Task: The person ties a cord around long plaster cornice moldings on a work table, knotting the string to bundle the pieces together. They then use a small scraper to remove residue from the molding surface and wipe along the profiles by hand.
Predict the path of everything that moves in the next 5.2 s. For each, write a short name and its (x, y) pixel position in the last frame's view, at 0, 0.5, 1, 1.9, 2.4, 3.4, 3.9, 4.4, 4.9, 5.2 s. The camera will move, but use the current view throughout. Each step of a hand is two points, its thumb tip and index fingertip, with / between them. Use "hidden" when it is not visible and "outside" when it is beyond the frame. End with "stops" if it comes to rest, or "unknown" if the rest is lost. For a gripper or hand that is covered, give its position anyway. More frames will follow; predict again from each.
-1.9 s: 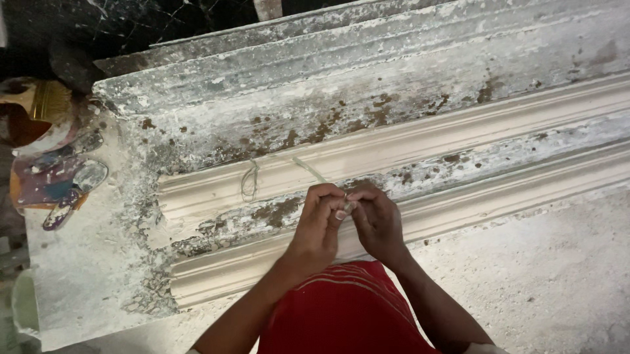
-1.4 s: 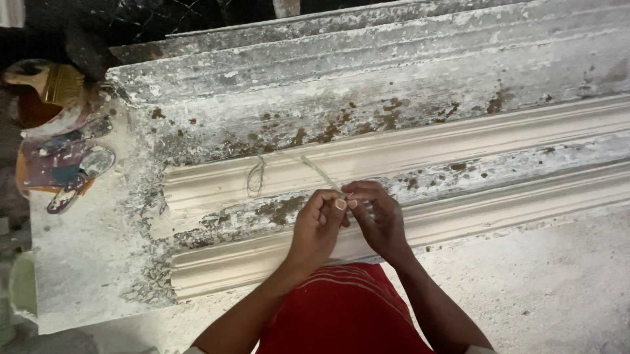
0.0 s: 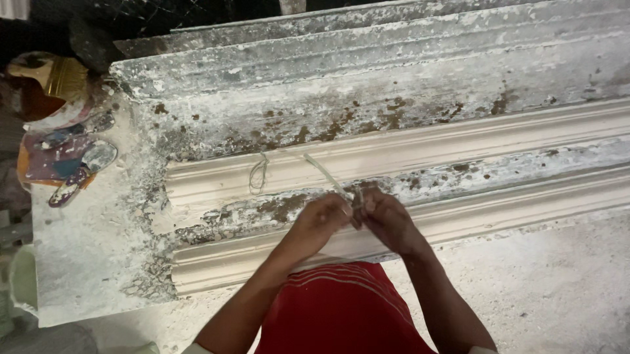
thin pale green string: (354, 208) (319, 203) (221, 241) (161, 280) (179, 245) (295, 200) (258, 167) (251, 166) stops
pale green strip of twine: (324, 173) (324, 173) (324, 173) (324, 173) (324, 173) (324, 173) (326, 153) (319, 156) (306, 161) (300, 157)
left hand: (349, 215)/(351, 221) (306, 205)/(313, 201) (221, 260)/(234, 246) (163, 286)/(170, 285) (165, 248)/(170, 245) (290, 206)/(293, 209) (263, 176)/(254, 176) (310, 219)/(310, 200) (295, 174)/(309, 185) (300, 169)/(315, 176)
right hand: (370, 203)/(357, 212) (336, 203)/(330, 200) (248, 191)/(251, 196) (179, 224)/(183, 224) (219, 219)/(224, 221) (321, 185)/(326, 190) (327, 147)/(328, 141) (329, 144)/(320, 143) (331, 152)/(326, 167) (325, 149)/(307, 151)

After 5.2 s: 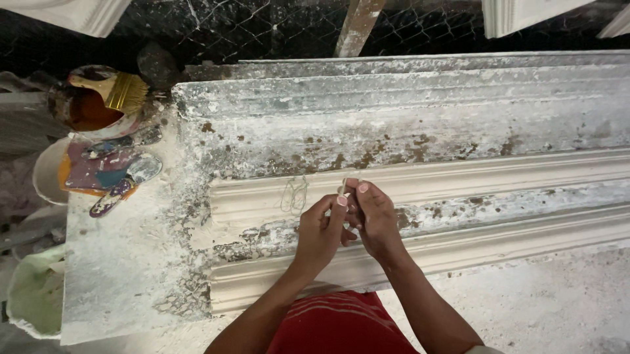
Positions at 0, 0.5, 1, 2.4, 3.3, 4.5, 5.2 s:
pale green strip of twine: (344, 191) (348, 193) (354, 204) (380, 211) (400, 236) (398, 227) (396, 226)
left hand: (342, 202)/(352, 208) (345, 209)/(347, 215) (340, 221)/(350, 204) (379, 249)/(381, 239) (390, 229)/(391, 233) (388, 234)/(390, 233) (390, 228)/(388, 225)
right hand: (364, 184)/(345, 184) (357, 188)/(339, 186) (347, 212)/(346, 212) (369, 226)/(362, 228) (399, 232)/(409, 230) (389, 227)/(395, 219) (395, 223)/(393, 221)

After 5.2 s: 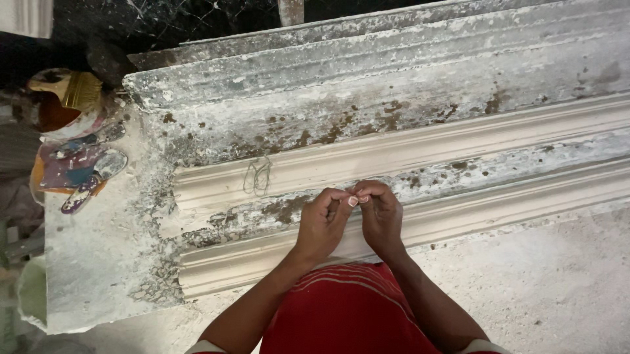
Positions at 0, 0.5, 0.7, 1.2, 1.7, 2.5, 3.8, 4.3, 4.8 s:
pale green strip of twine: (356, 198) (359, 198) (355, 196) (357, 194) (334, 184) (351, 193) (333, 191) (323, 200) (343, 206)
left hand: (353, 201)/(353, 199) (352, 206)/(354, 193) (347, 201)/(347, 196) (349, 201)/(348, 214) (325, 178)/(333, 176) (331, 191)/(345, 199) (312, 182)/(325, 184) (314, 182)/(315, 177) (342, 222)/(342, 221)
right hand: (360, 196)/(359, 194) (364, 195)/(361, 192) (370, 188)/(363, 185) (364, 196)/(360, 208) (363, 178)/(353, 180) (365, 180)/(368, 182) (357, 193)/(357, 200) (334, 216)/(335, 218) (355, 188)/(358, 190)

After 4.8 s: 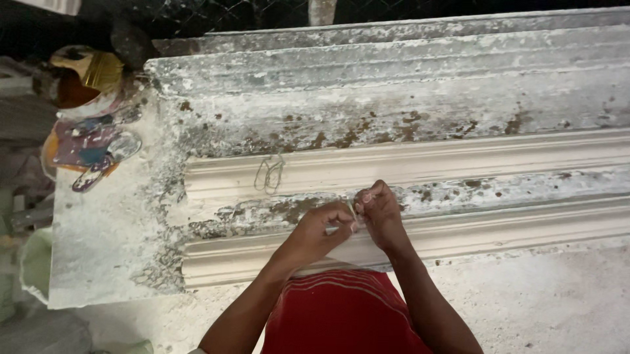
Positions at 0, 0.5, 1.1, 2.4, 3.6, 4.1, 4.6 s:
knotted pale green string loop: (274, 174) (274, 174) (274, 174) (274, 174) (278, 175) (291, 176) (400, 212)
thin pale green string: (262, 173) (262, 173) (262, 173) (262, 173) (272, 174) (288, 175) (403, 213)
pale green strip of twine: (354, 212) (349, 204) (310, 209) (265, 185) (275, 177) (290, 177) (400, 212)
left hand: (353, 229)/(353, 227) (330, 203)/(342, 210) (300, 187)/(294, 179) (270, 200)/(275, 195) (269, 196)/(270, 184) (286, 191)/(287, 184) (400, 215)/(399, 212)
right hand: (368, 195)/(370, 197) (366, 195)/(369, 196) (326, 221)/(331, 222) (344, 207)/(336, 201) (359, 211)/(354, 208) (356, 218)/(354, 212) (391, 219)/(396, 210)

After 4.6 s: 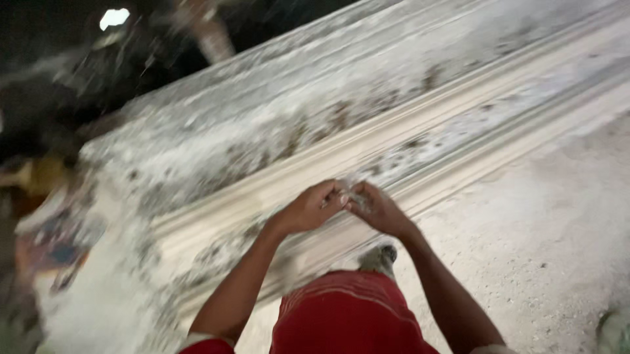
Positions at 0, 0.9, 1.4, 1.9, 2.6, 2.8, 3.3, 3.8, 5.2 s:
knotted pale green string loop: (348, 197) (517, 117) outside outside hidden hidden hidden hidden hidden
thin pale green string: (348, 197) (528, 115) outside outside hidden hidden hidden hidden hidden
pale green strip of twine: (348, 197) (518, 117) outside outside hidden hidden hidden hidden hidden
small metal scraper with purple handle: (77, 258) (77, 258) (77, 258) (77, 258) (77, 258) (77, 258) (77, 258) (77, 258) (228, 293)
left hand: (344, 200)/(346, 197) (520, 104)/(511, 112) outside outside (458, 177)/(449, 163) (438, 187)/(419, 168) (402, 248)/(375, 218) (188, 318)/(168, 315) (232, 300)/(210, 295)
right hand: (345, 206)/(348, 196) (511, 130)/(506, 137) outside outside (444, 145)/(415, 162) (451, 158)/(419, 160) (366, 205)/(343, 200) (249, 295)/(237, 275) (263, 295)/(252, 275)

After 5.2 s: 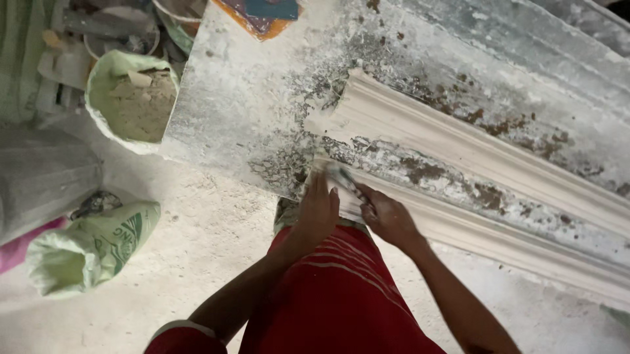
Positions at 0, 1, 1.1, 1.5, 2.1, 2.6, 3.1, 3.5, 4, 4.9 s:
small metal scraper with purple handle: (349, 183) (382, 181) (369, 175) (352, 167) (364, 170) (314, 162) (357, 173) (455, 209) (535, 240) (583, 259)
left hand: (338, 188)/(326, 166) (354, 180)/(352, 172) (345, 172)/(342, 172) (334, 176)/(333, 166) (342, 180)/(321, 155) (288, 155)/(298, 147) (342, 171)/(334, 166) (421, 202)/(416, 198) (499, 223)/(493, 219) (564, 248)/(561, 241)
right hand: (362, 207)/(362, 183) (379, 187)/(369, 172) (369, 184)/(362, 170) (363, 180)/(355, 164) (361, 185)/(366, 161) (428, 232)/(479, 241) (430, 236)/(477, 247) (424, 238)/(468, 246) (423, 237)/(458, 238) (584, 296)/(574, 289)

